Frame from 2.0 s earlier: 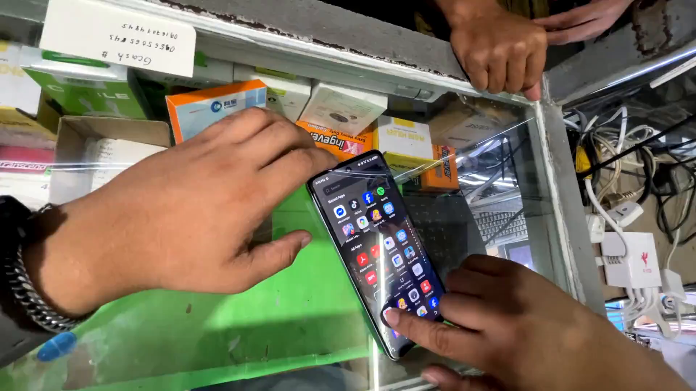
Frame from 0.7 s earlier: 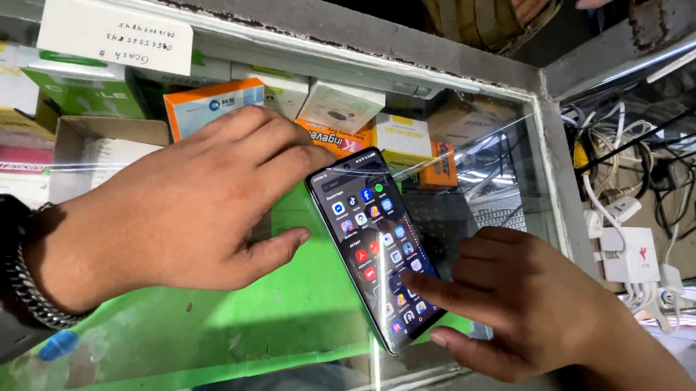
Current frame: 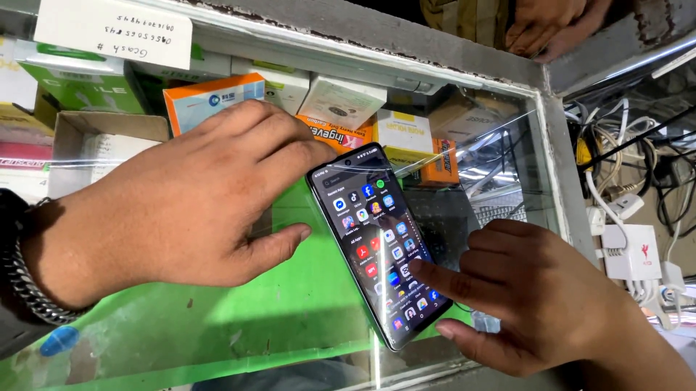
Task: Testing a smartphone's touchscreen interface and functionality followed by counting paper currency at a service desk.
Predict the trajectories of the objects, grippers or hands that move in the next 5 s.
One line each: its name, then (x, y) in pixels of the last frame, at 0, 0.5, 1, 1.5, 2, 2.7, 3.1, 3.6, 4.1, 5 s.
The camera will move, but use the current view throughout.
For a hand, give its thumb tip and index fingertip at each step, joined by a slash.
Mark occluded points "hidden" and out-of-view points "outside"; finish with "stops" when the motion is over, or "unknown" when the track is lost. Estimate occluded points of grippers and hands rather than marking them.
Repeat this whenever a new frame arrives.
left hand: (299, 236)/(328, 159) (299, 238)/(327, 157) (305, 239)/(322, 162) (297, 237)/(321, 163) (301, 240)/(326, 163) (300, 238)/(324, 163) (297, 231)/(305, 167) (297, 231)/(296, 171) (295, 229)/(293, 172) (289, 231)/(296, 166)
right hand: (440, 327)/(414, 271) (429, 330)/(407, 258) (438, 329)/(415, 264) (440, 354)/(402, 299) (430, 340)/(396, 281) (404, 262)/(385, 206) (384, 260)/(367, 165) (352, 286)/(334, 187) (353, 281)/(334, 188) (351, 288)/(332, 187)

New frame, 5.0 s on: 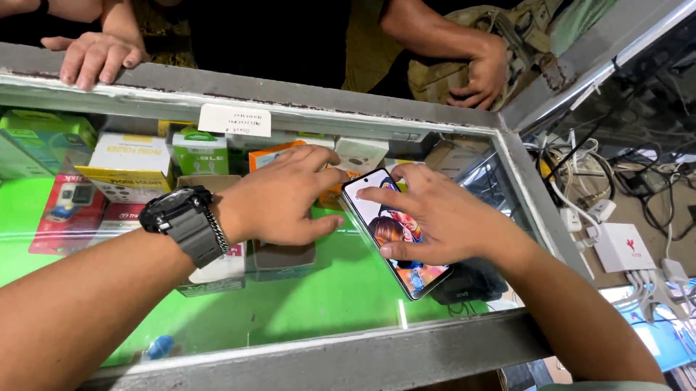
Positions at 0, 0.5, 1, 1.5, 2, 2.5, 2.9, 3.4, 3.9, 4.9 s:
right hand: (381, 254)/(362, 194) (382, 254)/(362, 196) (381, 255)/(362, 195) (384, 246)/(367, 189) (391, 242)/(380, 192) (422, 291)/(395, 231) (443, 323)/(430, 267) (454, 342)/(436, 280) (449, 301)/(435, 250) (375, 239)/(355, 197)

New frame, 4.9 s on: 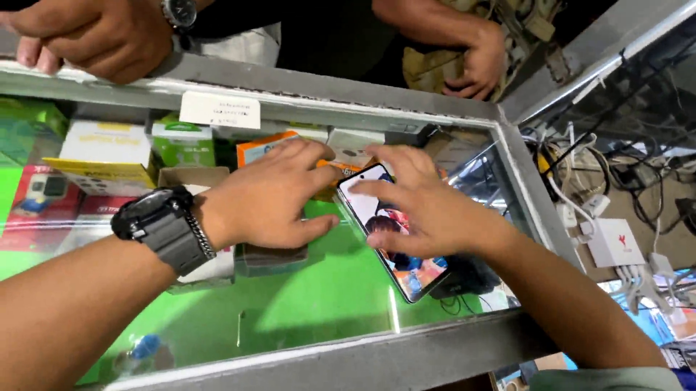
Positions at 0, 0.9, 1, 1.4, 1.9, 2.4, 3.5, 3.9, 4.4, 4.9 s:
right hand: (372, 241)/(351, 194) (412, 263)/(396, 214) (416, 313)/(389, 253) (441, 334)/(418, 280) (433, 316)/(404, 265) (393, 265)/(383, 206) (429, 263)/(420, 211) (417, 257)/(404, 204) (418, 256)/(406, 206) (413, 268)/(398, 218)

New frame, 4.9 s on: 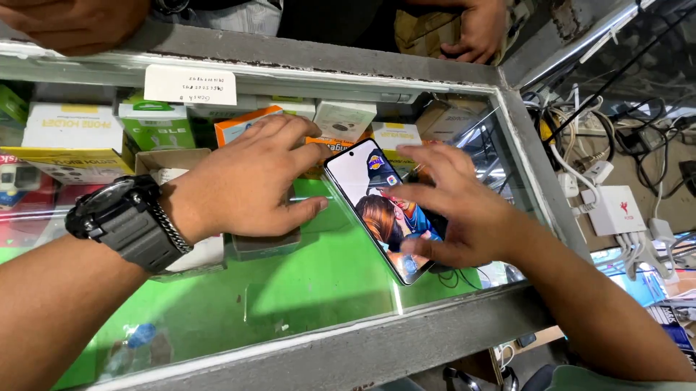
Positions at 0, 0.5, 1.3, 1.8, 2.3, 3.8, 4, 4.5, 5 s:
right hand: (407, 249)/(389, 196) (440, 291)/(421, 242) (452, 314)/(437, 258) (406, 233)/(392, 180) (359, 215)/(342, 157) (363, 218)/(346, 173) (366, 212)/(350, 167) (416, 272)/(396, 215) (421, 273)/(409, 223)

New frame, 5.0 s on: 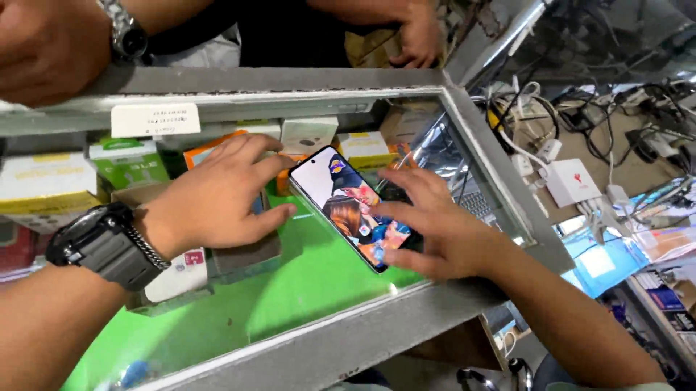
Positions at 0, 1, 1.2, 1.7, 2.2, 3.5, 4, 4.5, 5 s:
black smartphone: (352, 209) (352, 209) (352, 209) (363, 195) (389, 141) (389, 147) (395, 155) stops
left hand: (288, 213)/(292, 164) (297, 204)/(291, 164) (296, 205)/(290, 167) (311, 202)/(288, 179) (353, 171)/(333, 113) (353, 180)/(335, 125) (363, 192)/(337, 135) (361, 194)/(346, 133) (354, 194)/(345, 134)
right hand: (389, 258)/(372, 215) (405, 314)/(398, 251) (407, 310)/(402, 248) (398, 253)/(410, 172) (441, 180)/(433, 116) (436, 180)/(432, 119) (485, 142)/(484, 103) (516, 181)/(525, 87) (516, 162)/(500, 113)

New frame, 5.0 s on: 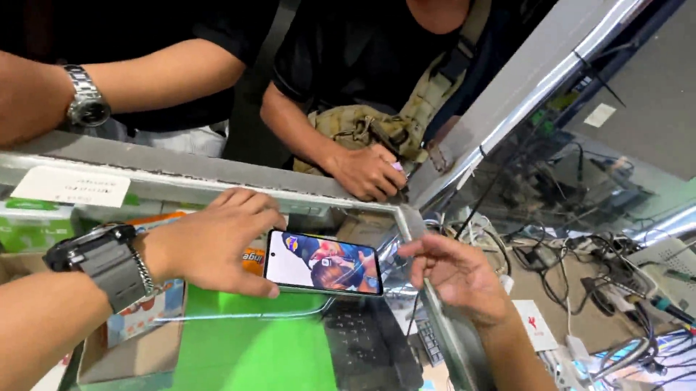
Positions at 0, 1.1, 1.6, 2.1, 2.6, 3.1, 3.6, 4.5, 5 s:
left hand: (273, 298)/(281, 231) (266, 301)/(274, 234) (266, 304)/(275, 236) (266, 305)/(275, 236) (267, 305)/(274, 236) (266, 307)/(276, 236) (266, 310)/(276, 237) (260, 307)/(275, 238) (259, 305)/(276, 236)
right hand: (439, 292)/(423, 237) (363, 311)/(356, 261) (358, 311)/(351, 257) (363, 319)/(351, 287) (361, 315)/(347, 277) (363, 314)/(348, 269) (345, 327)/(335, 270) (355, 319)/(347, 263) (354, 319)/(349, 274)

